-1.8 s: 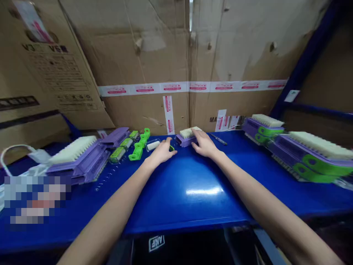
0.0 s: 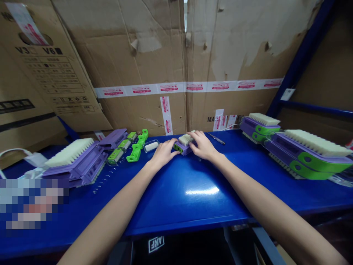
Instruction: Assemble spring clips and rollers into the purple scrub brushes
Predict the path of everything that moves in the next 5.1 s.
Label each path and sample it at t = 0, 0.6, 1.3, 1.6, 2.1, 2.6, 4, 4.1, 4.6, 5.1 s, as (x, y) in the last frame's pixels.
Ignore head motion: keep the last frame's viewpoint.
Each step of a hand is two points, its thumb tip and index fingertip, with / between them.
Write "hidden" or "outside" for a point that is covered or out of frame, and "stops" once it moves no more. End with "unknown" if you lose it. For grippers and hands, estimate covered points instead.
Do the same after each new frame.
small white roller: (151, 146) (151, 146) (151, 146) (151, 146) (155, 142) (159, 138) (158, 137) (153, 139) (156, 137) (159, 135)
clear plastic roller cover: (152, 143) (152, 143) (152, 143) (154, 143) (157, 142) (160, 142) (161, 139) (159, 139) hidden hidden
left hand: (179, 152)/(179, 142) (177, 150)/(178, 143) (175, 148)/(175, 141) (169, 147)/(168, 141) (157, 146)/(160, 140) (160, 133)/(158, 134) (158, 130)/(160, 134) (157, 130)/(158, 134) (156, 139)/(150, 137) (161, 135)/(162, 133)
right hand: (191, 144)/(186, 135) (190, 143)/(185, 135) (192, 141)/(187, 133) (193, 141)/(190, 131) (196, 142)/(193, 130) stops

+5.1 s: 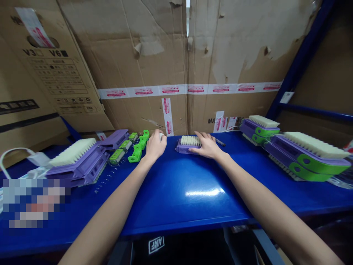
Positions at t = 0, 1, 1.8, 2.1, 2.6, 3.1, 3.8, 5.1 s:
small white roller: (161, 136) (171, 145) (171, 148) (170, 148) (173, 146) (173, 146) (173, 147) (175, 143)
left hand: (163, 136)/(164, 134) (175, 142)/(172, 137) (175, 146)/(173, 139) (173, 144)/(171, 139) (174, 142)/(171, 139) (176, 143)/(172, 140) (175, 146)/(175, 140) (176, 135)/(181, 139)
right hand: (191, 148)/(195, 131) (187, 148)/(186, 138) (190, 140)/(190, 134) (193, 138)/(191, 137) (196, 137)/(193, 139) (195, 137)/(193, 139) (195, 138)/(192, 139) (202, 133)/(199, 135)

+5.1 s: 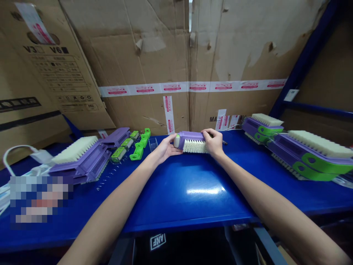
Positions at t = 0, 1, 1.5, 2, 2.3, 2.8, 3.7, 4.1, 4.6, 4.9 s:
clear plastic roller cover: (153, 144) (153, 144) (163, 144) (172, 144) (173, 145) (172, 143) (173, 145) (174, 144) stops
left hand: (177, 133)/(182, 138) (172, 126)/(177, 137) (164, 130)/(162, 138) (173, 145)/(174, 143) (174, 146)/(173, 137) (174, 146)/(172, 136) (176, 140)/(173, 135) (180, 143)/(175, 134) (181, 147)/(178, 137) (181, 150)/(178, 139)

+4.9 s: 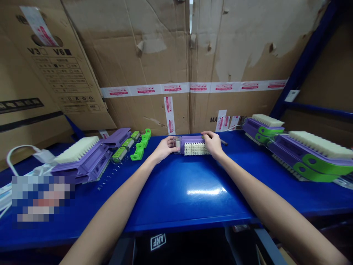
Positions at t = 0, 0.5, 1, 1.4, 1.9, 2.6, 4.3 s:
left hand: (181, 150)/(179, 139) (181, 153)/(176, 137) (174, 133)/(178, 138) (178, 139)/(177, 139) (180, 142)/(176, 138) (182, 142)/(175, 140) (185, 145)/(177, 134)
right hand: (204, 135)/(200, 134) (196, 136)/(194, 132) (199, 134)/(195, 136) (195, 138)/(193, 134) (193, 139)/(192, 133) (192, 141)/(191, 135) (192, 138)/(195, 137)

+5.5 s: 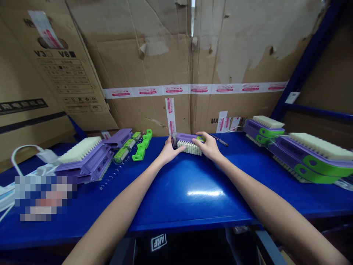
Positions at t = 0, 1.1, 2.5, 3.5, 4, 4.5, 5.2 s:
purple scrub brush with open ends: (119, 138) (119, 138) (121, 135) (123, 132) (148, 120) (168, 134) (165, 137)
left hand: (185, 147)/(178, 134) (181, 139)/(180, 137) (132, 130)/(121, 128) (130, 132)/(115, 129) (154, 122)/(142, 117) (174, 135)/(164, 132) (196, 145)/(185, 135)
right hand: (193, 139)/(194, 135) (183, 149)/(182, 139) (194, 139)/(193, 137) (194, 139)/(192, 137) (194, 139)/(193, 137) (194, 140)/(193, 136) (202, 144)/(200, 137)

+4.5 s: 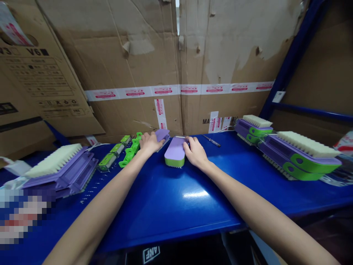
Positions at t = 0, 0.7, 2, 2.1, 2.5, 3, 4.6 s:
purple scrub brush with green end cap: (175, 151) (175, 150) (104, 141) (105, 141) (104, 142) stops
purple scrub brush with open ends: (158, 138) (154, 140) (154, 140) (154, 140) (154, 140) (154, 140) (183, 146)
left hand: (165, 139)/(154, 135) (187, 148)/(176, 138) (116, 135)/(100, 131) (116, 136)/(100, 133) (118, 138)/(102, 136) (145, 131)/(140, 132) (131, 164)/(121, 158)
right hand: (184, 142)/(184, 138) (194, 146)/(191, 139) (192, 147)/(191, 139) (192, 147)/(191, 139) (192, 147)/(191, 139) (192, 147)/(191, 139) (189, 140)/(190, 135)

